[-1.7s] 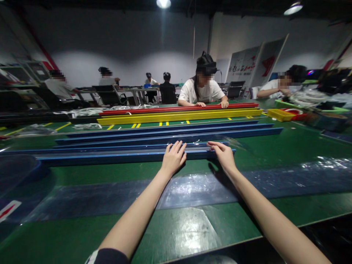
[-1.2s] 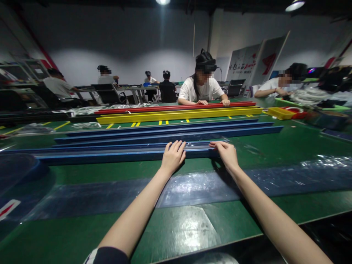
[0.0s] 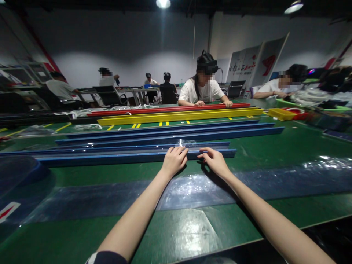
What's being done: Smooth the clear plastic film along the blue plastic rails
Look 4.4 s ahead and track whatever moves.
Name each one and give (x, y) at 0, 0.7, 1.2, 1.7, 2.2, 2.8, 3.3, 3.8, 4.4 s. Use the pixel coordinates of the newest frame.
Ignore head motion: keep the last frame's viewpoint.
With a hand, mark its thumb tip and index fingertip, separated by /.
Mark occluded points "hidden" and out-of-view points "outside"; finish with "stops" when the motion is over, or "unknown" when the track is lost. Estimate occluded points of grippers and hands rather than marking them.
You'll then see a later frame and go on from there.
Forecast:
left hand: (186, 156)/(189, 150) (186, 155)/(186, 151) (188, 157)/(191, 149) (187, 156)/(190, 150) (187, 155)/(187, 151) (187, 154)/(185, 151) (187, 154)/(184, 151) (187, 153)/(181, 151) (188, 152)/(181, 151)
right hand: (205, 154)/(199, 150) (205, 155)/(201, 149) (202, 157)/(196, 150) (211, 150)/(207, 149) (216, 148)/(212, 148) (211, 148)/(207, 147) (210, 148)/(206, 145) (227, 141)/(226, 145) (229, 151)/(228, 150)

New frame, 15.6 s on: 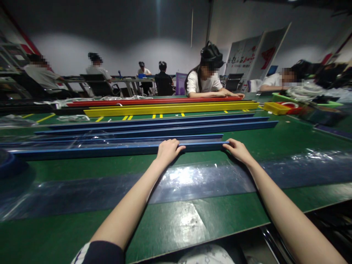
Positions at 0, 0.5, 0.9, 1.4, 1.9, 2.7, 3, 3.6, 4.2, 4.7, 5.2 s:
right hand: (224, 145)/(225, 147) (223, 145)/(225, 147) (224, 145)/(225, 147) (224, 145)/(225, 147) (224, 145)/(225, 147) (207, 148)/(210, 144) (203, 148)/(208, 144) (202, 147)/(208, 144) (202, 147)/(208, 144) (202, 147)/(208, 144) (195, 150)/(200, 145)

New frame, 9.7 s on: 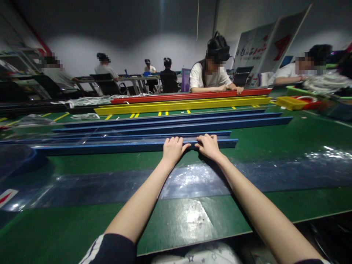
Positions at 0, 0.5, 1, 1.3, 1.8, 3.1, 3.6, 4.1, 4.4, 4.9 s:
blue plastic rail: (136, 146) (136, 146) (136, 146) (136, 146) (136, 146) (147, 146) (152, 146) (148, 146) stops
clear plastic film: (136, 141) (136, 141) (136, 141) (136, 141) (136, 141) (142, 139) (147, 139) stops
right hand: (197, 144)/(195, 144) (196, 143)/(195, 144) (196, 143)/(195, 144) (196, 143)/(195, 143) (196, 143)/(195, 143) (212, 143)/(209, 141) (224, 144)/(221, 141) (213, 145)/(215, 142) stops

